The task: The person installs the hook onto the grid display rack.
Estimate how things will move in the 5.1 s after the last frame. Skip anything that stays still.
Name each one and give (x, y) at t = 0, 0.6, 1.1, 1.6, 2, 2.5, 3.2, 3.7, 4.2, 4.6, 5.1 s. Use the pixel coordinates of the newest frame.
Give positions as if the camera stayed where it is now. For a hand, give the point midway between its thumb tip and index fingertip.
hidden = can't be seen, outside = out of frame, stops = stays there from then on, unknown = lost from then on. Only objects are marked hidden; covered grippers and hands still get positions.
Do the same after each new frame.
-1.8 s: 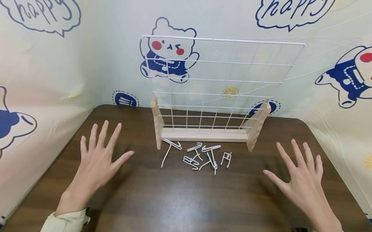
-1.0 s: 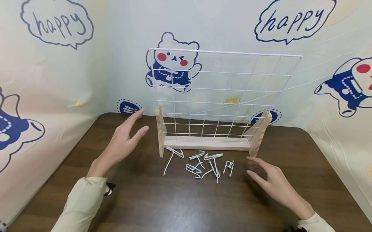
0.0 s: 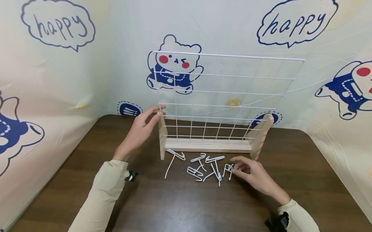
short white wire hook: (228, 171) (229, 173) (236, 171) (240, 163) (237, 163) (242, 159) (250, 143) (259, 121) (275, 102) (283, 91) (286, 80)
right hand: (226, 167) (224, 171) (231, 169) (235, 160) (233, 161) (239, 154) (249, 140) (263, 117) (280, 101) (289, 91) (292, 80)

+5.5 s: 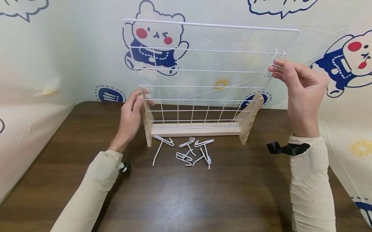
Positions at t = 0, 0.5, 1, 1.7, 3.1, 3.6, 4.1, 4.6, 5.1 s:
short white wire hook: (203, 157) (203, 157) (203, 157) (203, 157) (205, 160) (204, 161) (207, 167) (206, 166) (209, 164)
right hand: (279, 62) (270, 78) (220, 127) (197, 159) (204, 172) (209, 169) (203, 163) (202, 168) (203, 164)

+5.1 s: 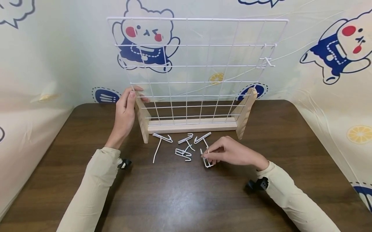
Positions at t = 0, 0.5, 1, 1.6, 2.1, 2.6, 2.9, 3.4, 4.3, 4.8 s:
short white wire hook: (206, 159) (210, 152) (213, 142) (213, 135) (214, 114) (218, 92) (218, 83) (220, 66) (226, 56) (222, 59)
right hand: (200, 159) (203, 151) (208, 142) (209, 136) (214, 117) (219, 96) (219, 85) (221, 66) (218, 57) (215, 80)

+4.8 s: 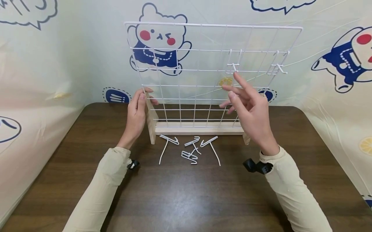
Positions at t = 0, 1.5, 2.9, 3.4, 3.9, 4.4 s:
long white wire hook: (210, 143) (210, 143) (212, 148) (210, 153) (212, 157) (213, 157)
right hand: (227, 84) (210, 146) (210, 159) (208, 155) stops

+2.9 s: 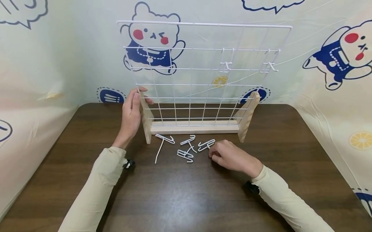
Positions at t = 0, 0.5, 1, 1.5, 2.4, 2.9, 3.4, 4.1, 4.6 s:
long white wire hook: (206, 146) (205, 151) (206, 154) (208, 155) (208, 153) (208, 152) (207, 144) (182, 111) (169, 84)
right hand: (206, 157) (203, 153) (202, 152) (202, 151) (203, 150) (203, 148) (202, 141) (181, 109) (167, 82)

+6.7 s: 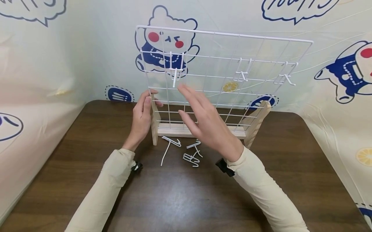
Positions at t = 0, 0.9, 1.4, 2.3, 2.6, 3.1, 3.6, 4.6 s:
short white wire hook: (195, 146) (195, 146) (195, 146) (195, 146) (196, 147) (198, 148) (209, 149) (208, 152)
right hand: (174, 99) (188, 130) (194, 139) (196, 153) (200, 156) (202, 153) (203, 146) (203, 148)

